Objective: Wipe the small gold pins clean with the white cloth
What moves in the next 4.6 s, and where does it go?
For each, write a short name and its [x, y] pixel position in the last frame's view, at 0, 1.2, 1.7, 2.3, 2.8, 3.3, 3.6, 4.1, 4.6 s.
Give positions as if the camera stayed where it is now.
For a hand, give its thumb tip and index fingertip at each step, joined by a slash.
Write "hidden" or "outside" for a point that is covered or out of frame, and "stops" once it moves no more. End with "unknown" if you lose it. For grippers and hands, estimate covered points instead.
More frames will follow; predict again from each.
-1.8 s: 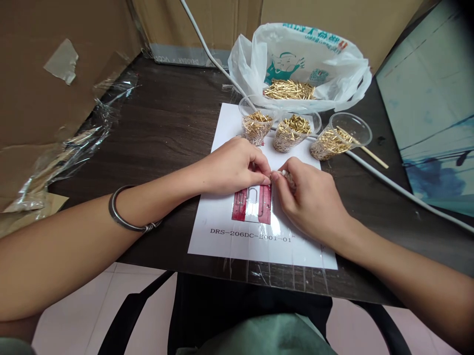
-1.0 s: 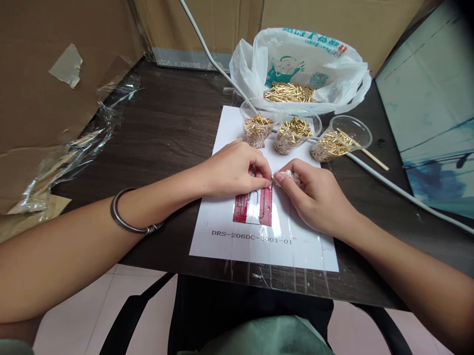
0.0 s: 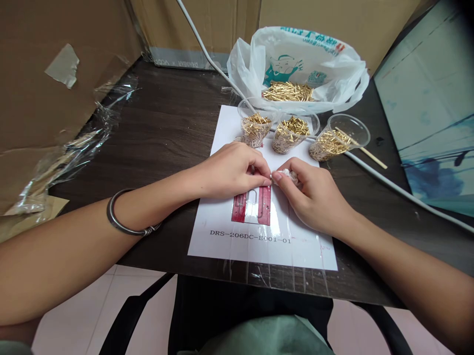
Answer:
small white cloth: [290, 177] [289, 176] [288, 176] [287, 176] [289, 177] [289, 178] [289, 179] [285, 180] [301, 172]
right hand: [275, 176]/[278, 183] [274, 176]/[279, 183] [275, 177]/[279, 182] [275, 177]/[281, 184] [275, 178]/[282, 186] [275, 179]/[283, 189] [275, 179]/[288, 191] [274, 180]/[285, 190] [289, 170]/[291, 180]

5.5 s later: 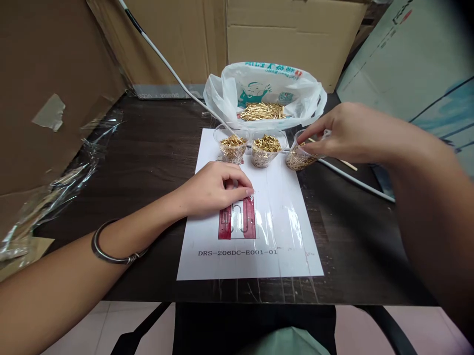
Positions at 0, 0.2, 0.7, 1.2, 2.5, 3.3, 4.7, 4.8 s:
small white cloth: [326, 135] [323, 133] [322, 132] [318, 137] [283, 180] [279, 190] [275, 189] [275, 188]
small gold pin: hidden hidden hidden hidden [251, 174] [252, 192] stops
right hand: [305, 150]/[301, 148] [304, 149]/[301, 148] [307, 146]/[300, 145] [304, 149]/[298, 150] [258, 175]/[256, 176] [256, 192]/[254, 192] stops

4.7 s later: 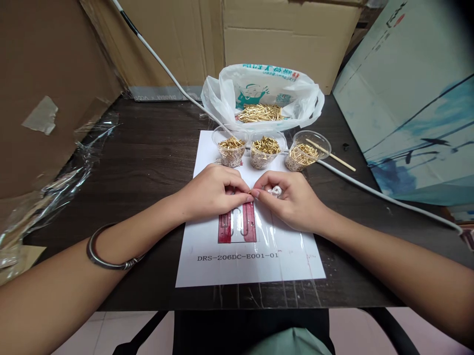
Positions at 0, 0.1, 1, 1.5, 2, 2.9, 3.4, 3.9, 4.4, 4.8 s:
small white cloth: [276, 190] [275, 190] [277, 186] [277, 189] [271, 186] [269, 181] [269, 186] [269, 187] [267, 189] [261, 192]
right hand: [255, 193]/[255, 197] [256, 193]/[255, 197] [258, 194]/[262, 201] [271, 192]/[259, 189] [263, 190]/[262, 183] [270, 182]/[265, 195] [270, 183]/[258, 188] [265, 192]/[262, 186] [261, 195]/[262, 195] [264, 190]/[262, 197]

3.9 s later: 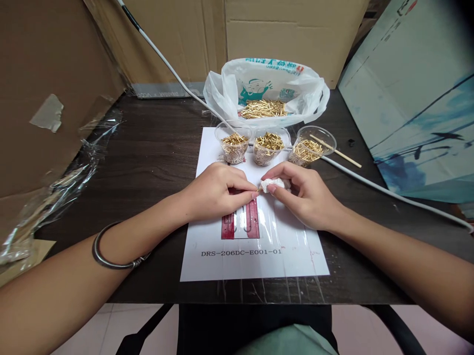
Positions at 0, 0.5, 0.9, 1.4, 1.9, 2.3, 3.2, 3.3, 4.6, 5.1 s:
left hand: [257, 196]/[260, 200] [257, 195]/[260, 199] [256, 195]/[259, 202] [255, 196]/[260, 200] [256, 196]/[258, 202] [256, 196]/[258, 203] [257, 196]/[259, 197] [257, 197]/[259, 197] [251, 192]/[258, 194] [246, 189]/[257, 192]
right hand: [268, 189]/[264, 183] [264, 192]/[264, 192] stops

